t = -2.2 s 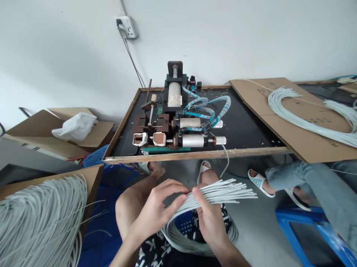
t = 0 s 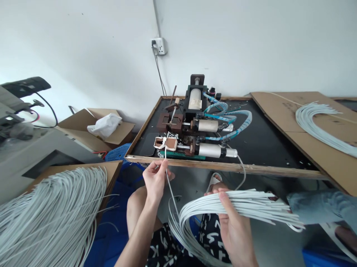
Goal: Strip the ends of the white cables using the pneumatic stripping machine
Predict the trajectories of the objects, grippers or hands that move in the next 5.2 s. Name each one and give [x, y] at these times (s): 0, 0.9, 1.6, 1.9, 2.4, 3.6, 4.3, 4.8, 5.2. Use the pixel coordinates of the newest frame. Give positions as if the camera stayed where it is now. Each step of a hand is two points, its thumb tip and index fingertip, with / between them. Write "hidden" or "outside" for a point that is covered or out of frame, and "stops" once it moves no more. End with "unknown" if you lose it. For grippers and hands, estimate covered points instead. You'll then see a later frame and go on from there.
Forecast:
bundle of white cables: [212, 203] [202, 208] [208, 206] [203, 209] [205, 207] [200, 208] [202, 208] [208, 208] [204, 208]
single white cable: hidden hidden hidden hidden hidden hidden [183, 185] [165, 175] [162, 176]
left hand: [169, 159]/[167, 165] [196, 199]/[201, 196] [167, 168]/[168, 172] [170, 162]/[170, 167] [169, 159]/[169, 164] [194, 195]/[198, 193] [184, 184]/[185, 188] [168, 172]/[170, 170] [164, 173]/[166, 171]
right hand: [220, 191]/[221, 190] [206, 196]/[211, 192] [214, 192]/[216, 196] [209, 194]/[210, 197] [209, 192]/[211, 194] [205, 196]/[209, 197] [207, 193]/[211, 190] [213, 191]/[214, 193] [209, 191]/[209, 193]

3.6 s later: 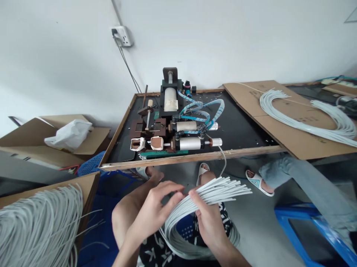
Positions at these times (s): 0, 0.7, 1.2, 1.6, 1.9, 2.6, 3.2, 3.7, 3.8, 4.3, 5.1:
bundle of white cables: [188, 203] [190, 202] [195, 201] [191, 202] [182, 195] [182, 192] [196, 191] [193, 202] [192, 204] [188, 203] [189, 196]
single white cable: hidden [170, 185] [148, 179] [146, 180] [148, 171] [149, 167] [150, 170] [178, 181] [176, 181] hidden hidden
left hand: [181, 191]/[185, 188] [170, 184]/[172, 187] [151, 175]/[153, 172] [147, 177]/[149, 174] [149, 163]/[149, 161] [149, 157]/[148, 157] [149, 157]/[144, 155] [177, 184]/[179, 177] [181, 184]/[186, 178] [185, 193]/[187, 193] [151, 162]/[151, 168]
right hand: [191, 190]/[195, 190] [192, 187]/[196, 183] [198, 183]/[199, 185] [194, 184]/[195, 186] [188, 176]/[187, 178] [182, 177]/[187, 176] [200, 176]/[201, 176] [198, 183]/[196, 187] [196, 184]/[195, 186] [191, 183]/[193, 181] [191, 178]/[195, 176]

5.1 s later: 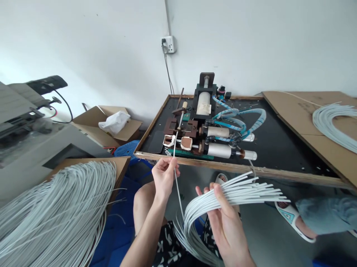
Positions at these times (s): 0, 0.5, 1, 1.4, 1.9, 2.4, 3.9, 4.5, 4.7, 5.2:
bundle of white cables: [210, 201] [209, 199] [208, 205] [204, 210] [196, 209] [212, 206] [195, 198] [201, 202] [205, 203] [223, 203]
single white cable: [175, 168] [174, 166] [173, 169] [194, 179] hidden hidden hidden hidden hidden hidden
single white cable: hidden hidden hidden hidden [205, 187] [178, 168] [174, 161] stops
left hand: [177, 157]/[175, 163] [176, 156]/[175, 162] [177, 164]/[177, 170] [198, 182]/[203, 176] [205, 187]/[206, 191] [181, 154]/[181, 161] [177, 153]/[181, 160] [176, 153]/[179, 158] [177, 152]/[179, 155] [175, 160]/[178, 159]
right hand: [216, 184]/[218, 183] [216, 183]/[217, 183] [215, 187]/[218, 185] [208, 192]/[210, 188] [198, 193]/[201, 191] [219, 188]/[221, 191] [203, 181]/[196, 189] [212, 182]/[204, 192] [217, 183]/[211, 191] [240, 189]/[228, 193]

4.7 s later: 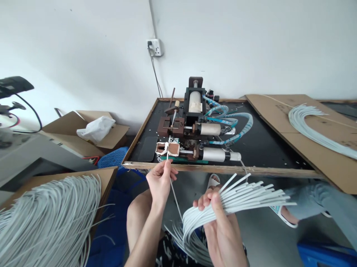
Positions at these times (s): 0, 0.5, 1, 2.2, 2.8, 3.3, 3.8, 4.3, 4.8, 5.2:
bundle of white cables: [206, 214] [224, 210] [216, 215] [182, 216] [192, 253] [194, 215] [197, 210] [196, 208] [192, 219] [191, 232]
single white cable: [168, 170] [168, 173] [196, 183] [173, 180] [181, 180] [175, 180] [177, 177] [177, 177] [180, 180] hidden
single white cable: hidden hidden hidden [177, 200] [158, 188] [166, 173] [169, 169] [168, 170] [170, 175] hidden
left hand: [171, 160]/[173, 162] [170, 169]/[173, 167] [200, 200]/[203, 190] [176, 205]/[185, 225] [160, 179]/[173, 185] [168, 173]/[175, 180] [171, 163]/[176, 167] [169, 162]/[174, 166] [172, 174]/[178, 178] [183, 182]/[186, 178]
right hand: [217, 191]/[211, 200] [238, 194]/[227, 198] [225, 197]/[218, 203] [178, 201]/[172, 196] [192, 230]/[183, 236] [194, 197]/[188, 201] [197, 194]/[190, 197] [197, 191]/[190, 195] [192, 203]/[183, 207] [188, 214]/[177, 225]

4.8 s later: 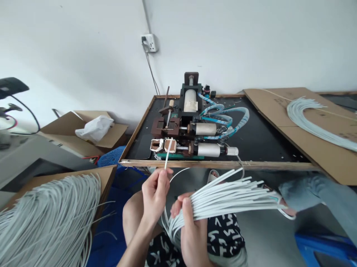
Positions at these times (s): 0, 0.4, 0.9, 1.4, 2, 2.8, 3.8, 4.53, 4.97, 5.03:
bundle of white cables: [187, 214] [186, 226] [183, 216] [194, 217] [198, 216] [180, 231] [191, 225] [196, 222] [181, 230] [181, 225]
single white cable: hidden hidden [188, 191] [164, 173] [163, 170] [163, 200] hidden hidden hidden hidden
single white cable: hidden hidden hidden hidden hidden hidden [164, 169] [160, 173] [177, 184] [176, 186]
left hand: [167, 170]/[173, 175] [179, 178]/[182, 174] [189, 192]/[190, 207] [168, 163]/[170, 175] [166, 155]/[170, 162] [164, 194]/[168, 193] [167, 156]/[172, 161] [163, 169]/[168, 167] [168, 196]/[173, 191] [176, 207]/[175, 212]
right hand: [187, 197]/[179, 202] [183, 209]/[173, 219] [176, 204]/[172, 199] [197, 198]/[189, 201] [201, 197]/[192, 200] [174, 217]/[164, 227] [193, 202]/[183, 205] [196, 203]/[186, 209] [173, 219]/[165, 235] [169, 218]/[166, 237]

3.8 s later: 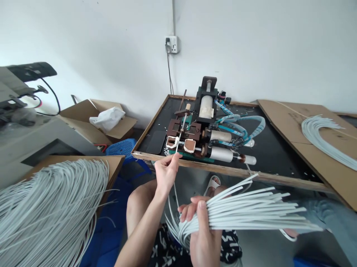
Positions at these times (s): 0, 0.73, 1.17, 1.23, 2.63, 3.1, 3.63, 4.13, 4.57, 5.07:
bundle of white cables: [200, 220] [204, 219] [188, 224] [188, 220] [205, 208] [208, 209] [200, 221] [193, 221] [206, 211] [207, 207]
single white cable: [175, 165] [172, 168] [187, 181] [186, 183] hidden hidden hidden hidden hidden hidden
single white cable: hidden hidden hidden hidden [177, 164] [176, 163] [193, 178] hidden hidden hidden
single white cable: hidden hidden hidden hidden hidden hidden hidden [201, 194] [176, 172] [176, 163]
left hand: [180, 153]/[183, 159] [176, 164]/[180, 164] [178, 191]/[181, 187] [185, 202]/[183, 207] [181, 152]/[184, 158] [180, 152]/[182, 158] [193, 180]/[193, 189] [201, 198]/[199, 205] [180, 161]/[180, 172] [179, 154]/[180, 163]
right hand: [204, 199]/[193, 201] [205, 201]/[194, 206] [183, 212]/[172, 227] [179, 211]/[173, 229] [207, 189]/[195, 196] [211, 189]/[199, 197] [200, 203]/[185, 212] [187, 205]/[181, 219] [208, 192]/[196, 190] [209, 189]/[198, 189]

